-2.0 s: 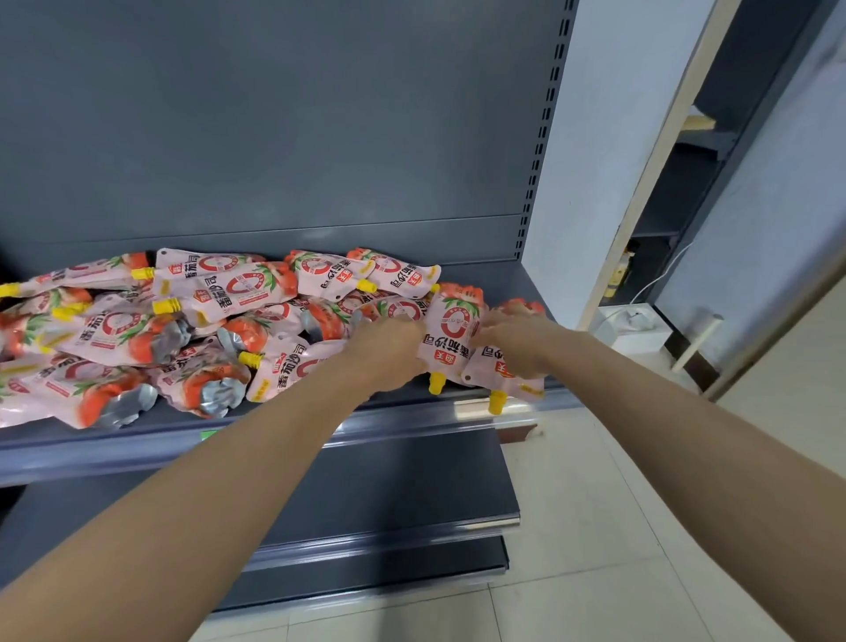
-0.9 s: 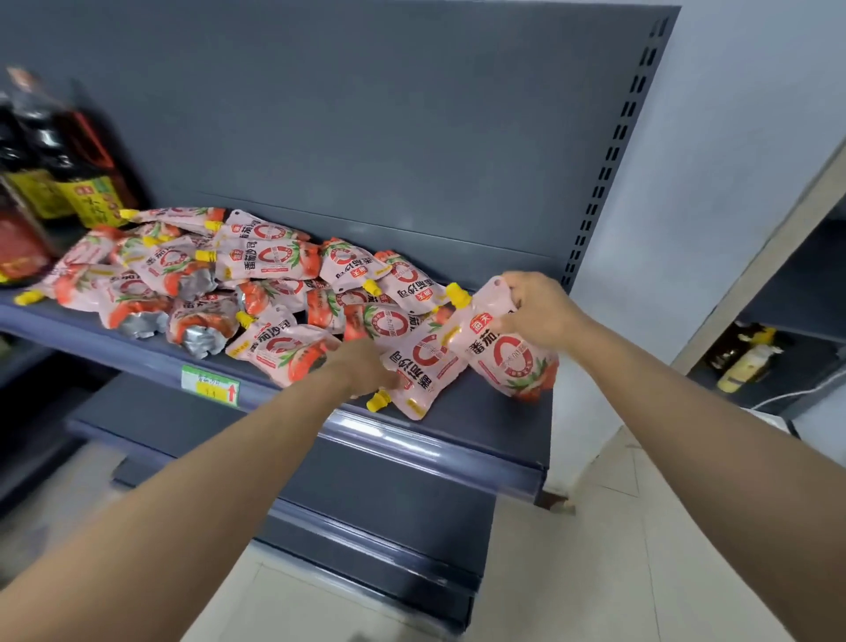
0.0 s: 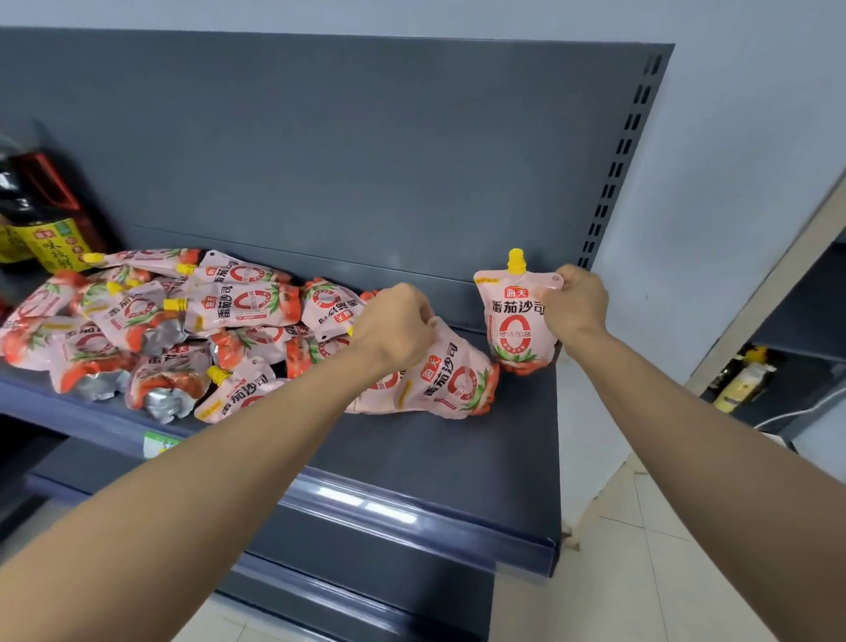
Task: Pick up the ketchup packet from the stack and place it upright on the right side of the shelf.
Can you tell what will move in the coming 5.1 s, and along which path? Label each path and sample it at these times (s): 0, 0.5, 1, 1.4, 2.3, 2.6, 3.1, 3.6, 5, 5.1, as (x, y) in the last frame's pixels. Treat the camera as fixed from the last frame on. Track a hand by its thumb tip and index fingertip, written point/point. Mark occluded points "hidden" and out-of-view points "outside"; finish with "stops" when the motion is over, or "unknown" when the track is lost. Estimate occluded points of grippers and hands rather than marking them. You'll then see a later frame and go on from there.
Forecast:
pink ketchup pouch: (449, 375) (495, 407) (527, 414) (357, 356) stops
pink ketchup pouch: (394, 322) (394, 322) (394, 322) (394, 322) (394, 322) (394, 322) (389, 325) (393, 323) (397, 276) (397, 277)
pink ketchup pouch: (332, 307) (332, 307) (332, 307) (332, 307) (332, 307) (341, 314) (342, 319) (346, 319) (321, 255) (322, 254)
left hand: (427, 320)/(428, 336) (502, 338)/(504, 344) (527, 373)/(531, 367) (424, 324)/(427, 312) (327, 322)/(338, 312) (311, 320)/(327, 307) (319, 310)/(342, 299) (326, 320)/(369, 291) (365, 250)/(358, 244) (363, 249)/(353, 243)
right hand: (545, 289)/(542, 289) (549, 295)/(536, 294) (557, 276)/(556, 252) (477, 253)/(464, 240) (407, 322)/(409, 312) (402, 333)/(414, 325) (394, 334)/(428, 333) (406, 343)/(436, 342) (451, 244)/(445, 245) (450, 246)/(446, 247)

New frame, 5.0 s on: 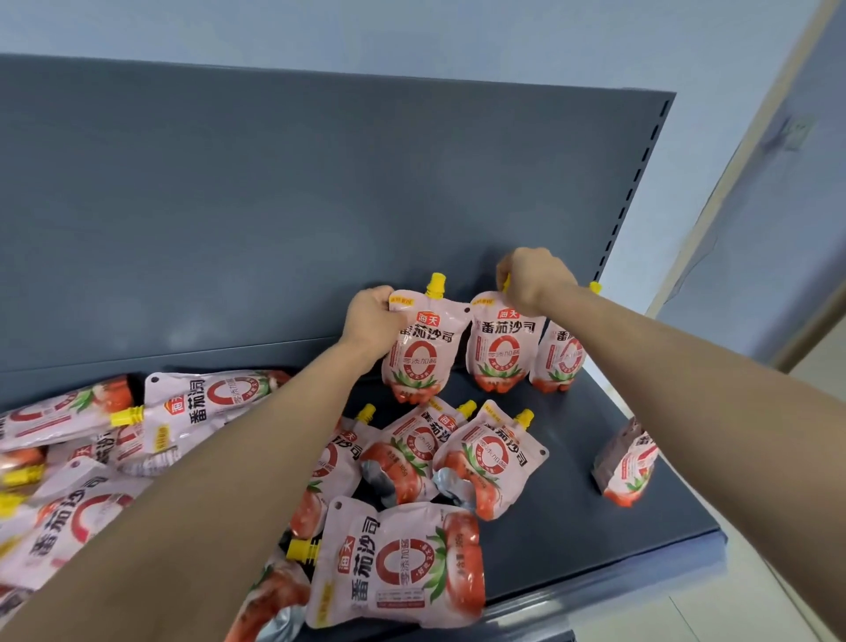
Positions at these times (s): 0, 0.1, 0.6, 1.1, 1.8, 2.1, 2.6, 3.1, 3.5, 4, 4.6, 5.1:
pink ketchup pouch: (423, 347) (423, 345) (410, 351) (402, 341) stops
pink ketchup pouch: (490, 461) (490, 461) (490, 461) (490, 461) (483, 462) (481, 459) (483, 431) (525, 389) (538, 404) (541, 410) (545, 393) (545, 393)
pink ketchup pouch: (412, 450) (412, 450) (412, 450) (412, 450) (408, 452) (409, 452) (405, 439) (440, 396) (447, 405) (449, 408) (444, 389) (444, 389)
left hand: (408, 318)/(410, 315) (400, 316)/(400, 315) (388, 327)/(390, 324) (381, 293)/(382, 277) (431, 430)/(424, 400) (436, 439)/(422, 408) (431, 403)/(420, 390) (426, 361)/(428, 337) (437, 374)/(443, 347) (439, 354)/(447, 347) (328, 411)/(335, 393) (246, 443)/(255, 424)
right hand: (516, 291)/(502, 292) (515, 293)/(502, 294) (507, 302)/(493, 293) (511, 277)/(498, 263) (476, 432)/(517, 437) (478, 445)/(510, 450) (497, 397)/(503, 384) (567, 350)/(557, 343) (554, 351)/(562, 351) (552, 335)/(551, 307) (386, 427)/(379, 420) (335, 525)/(360, 500)

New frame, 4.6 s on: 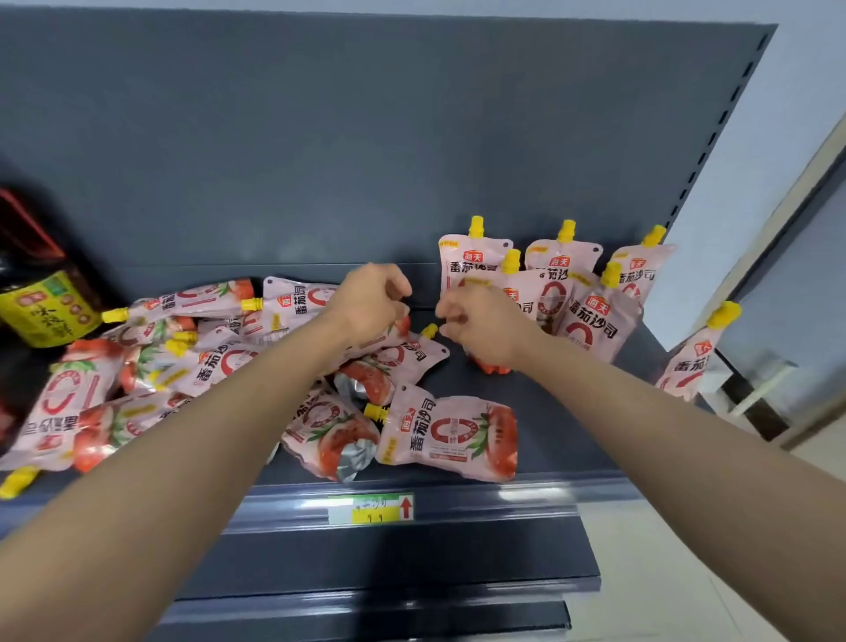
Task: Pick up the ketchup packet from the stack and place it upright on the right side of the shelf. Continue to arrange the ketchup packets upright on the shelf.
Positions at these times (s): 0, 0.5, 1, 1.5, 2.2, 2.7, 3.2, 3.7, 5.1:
pink ketchup pouch: (448, 433) (448, 433) (445, 428) (478, 403) (568, 379) (588, 399) stops
pink ketchup pouch: (377, 331) (347, 332) (344, 329) (353, 318) (442, 375) (484, 391) (485, 390) (491, 373) (491, 373)
pink ketchup pouch: (300, 300) (300, 300) (300, 300) (300, 300) (300, 300) (300, 300) (300, 300) (300, 300) (320, 306)
left hand: (402, 306)/(408, 294) (337, 327)/(344, 316) (315, 339)/(298, 319) (320, 308)/(322, 308) (449, 323)/(454, 316) (503, 356)/(525, 328) (503, 346)/(512, 286) (415, 306)/(423, 272) (250, 320)/(251, 291)
right hand: (447, 323)/(441, 319) (400, 398)/(420, 388) (403, 384)/(412, 372) (475, 333)/(476, 337) (632, 337)/(611, 335) (606, 344)/(624, 355) (622, 354)/(655, 336) (476, 295)/(473, 262) (387, 349)/(415, 352)

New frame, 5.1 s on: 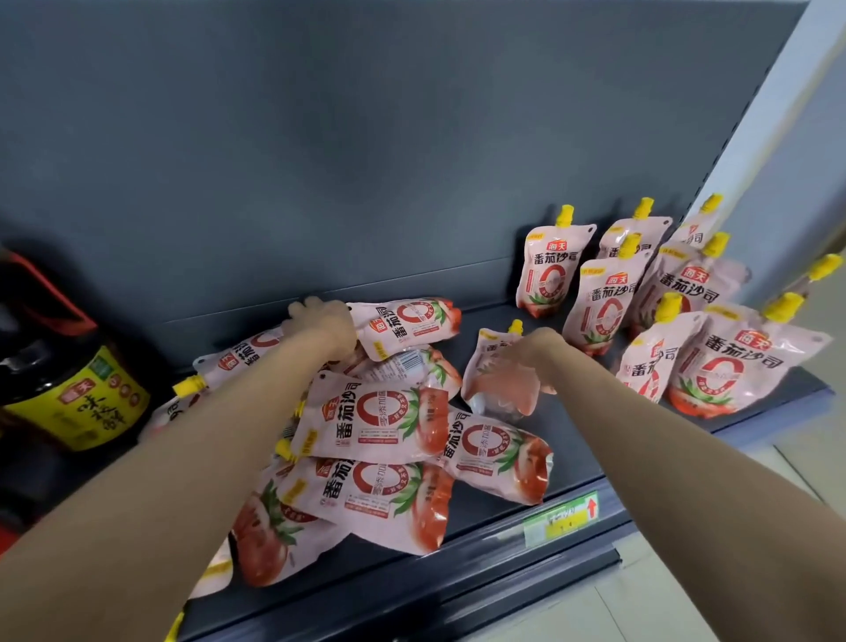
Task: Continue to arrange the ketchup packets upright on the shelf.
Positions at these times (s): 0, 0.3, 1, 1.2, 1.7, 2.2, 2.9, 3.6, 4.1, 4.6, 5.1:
pink ketchup pouch: (500, 375) (497, 373) (515, 338) (523, 338) (519, 329) (521, 331) (523, 319) stops
pink ketchup pouch: (400, 324) (412, 320) (458, 296) (472, 306) (463, 292) (460, 287) stops
pink ketchup pouch: (493, 453) (493, 453) (493, 453) (493, 453) (493, 453) (493, 453) (493, 453) (501, 456) (499, 450) (536, 446) (576, 413)
pink ketchup pouch: (373, 418) (373, 418) (373, 418) (373, 418) (373, 418) (373, 418) (373, 418) (376, 409) (378, 400) (400, 362) (446, 360)
left hand: (344, 356)/(328, 323) (374, 336)/(355, 341) (436, 272)/(435, 271) (443, 261)/(453, 272) (446, 246)/(466, 244) (445, 228)/(455, 207) (403, 344)/(403, 323) (359, 429)/(314, 428) (335, 401)/(321, 407) (351, 330)/(346, 331) (391, 307)/(397, 310)
right hand: (494, 356)/(511, 352) (502, 333)/(518, 333) (548, 300)/(539, 288) (561, 308)/(561, 303) (553, 309)/(557, 297) (551, 281)/(564, 250) (468, 355)/(469, 331) (452, 464)/(451, 410) (462, 444)/(474, 405) (505, 400)/(514, 391) (609, 350)/(607, 360)

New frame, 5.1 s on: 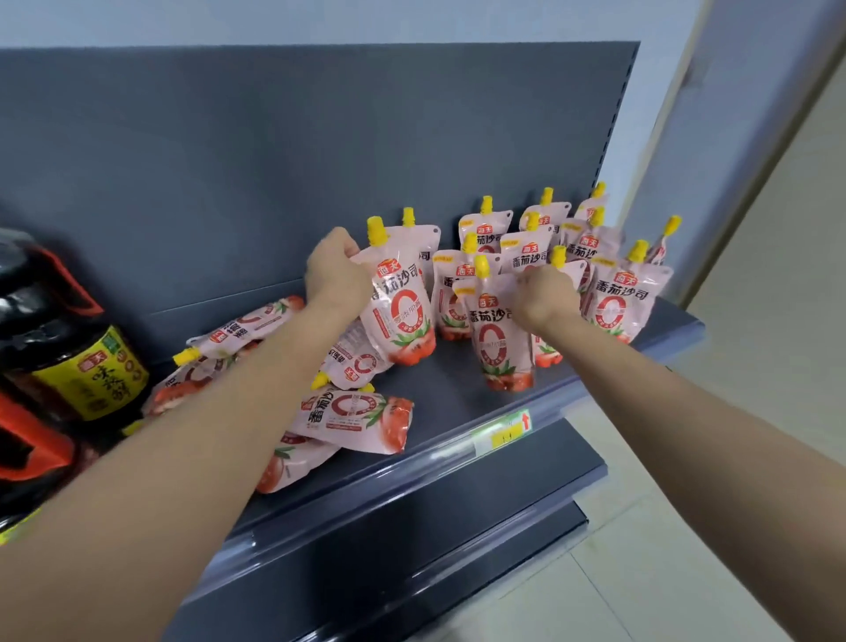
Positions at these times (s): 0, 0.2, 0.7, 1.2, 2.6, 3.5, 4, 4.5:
pink ketchup pouch: (497, 334) (493, 329) (499, 329) (500, 332) (445, 319) stops
pink ketchup pouch: (397, 303) (422, 334) (448, 352) (434, 353) stops
pink ketchup pouch: (354, 360) (354, 360) (354, 360) (354, 360) (347, 354) (344, 299) (369, 307) (399, 291)
pink ketchup pouch: (247, 328) (247, 328) (247, 328) (247, 328) (255, 319) (262, 323) (274, 313) (324, 291)
left hand: (351, 265)/(355, 261) (383, 296)/(389, 291) (429, 325)/(431, 315) (409, 327)/(426, 299) (256, 345)/(256, 338) (243, 331)/(214, 348) (255, 321)/(243, 314) (301, 271)/(290, 257)
right hand: (517, 287)/(519, 298) (522, 304)/(524, 320) (502, 289)/(518, 300) (506, 280)/(518, 261) (339, 359)/(307, 335) (363, 252)/(352, 261) (368, 289)/(380, 270) (406, 261)/(407, 252)

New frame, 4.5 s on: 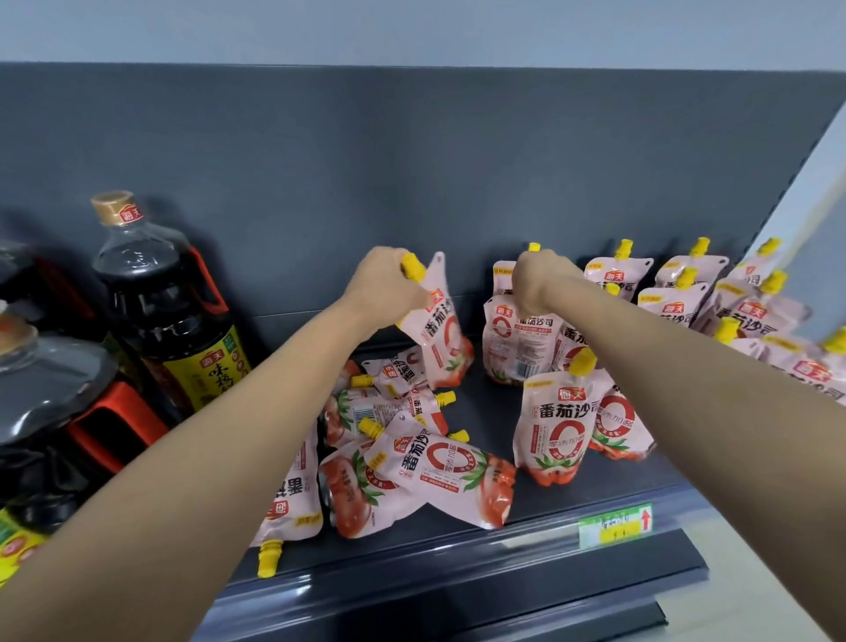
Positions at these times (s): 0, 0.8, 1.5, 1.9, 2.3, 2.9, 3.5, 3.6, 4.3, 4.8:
pink ketchup pouch: (520, 342) (538, 330) (532, 323) (532, 323) (532, 323) (532, 323) hidden hidden hidden hidden
pink ketchup pouch: (435, 326) (487, 382) (498, 391) stops
pink ketchup pouch: (399, 372) (399, 372) (399, 372) (399, 372) (406, 376) (414, 375) (413, 342) (409, 338) (432, 319) (445, 309)
pink ketchup pouch: (311, 376) (311, 376) (311, 376) (311, 376) (311, 376) (305, 367) (310, 370) (311, 369) (325, 365) (348, 336)
left hand: (418, 303)/(413, 290) (495, 341)/(497, 323) (464, 355)/(488, 335) (352, 338)/(364, 330) (292, 396)/(268, 396) (307, 383)/(276, 395) (291, 394)/(268, 405) (292, 392)/(272, 404) (296, 407)/(274, 413) (299, 313)/(298, 310)
right hand: (527, 306)/(532, 297) (523, 268)/(524, 270) (523, 264)/(520, 270) (417, 310)/(414, 296) (398, 398)/(370, 369) (400, 387)/(387, 367) (375, 308)/(369, 306) (381, 294)/(371, 297) (436, 268)/(430, 268) (453, 258)/(449, 258)

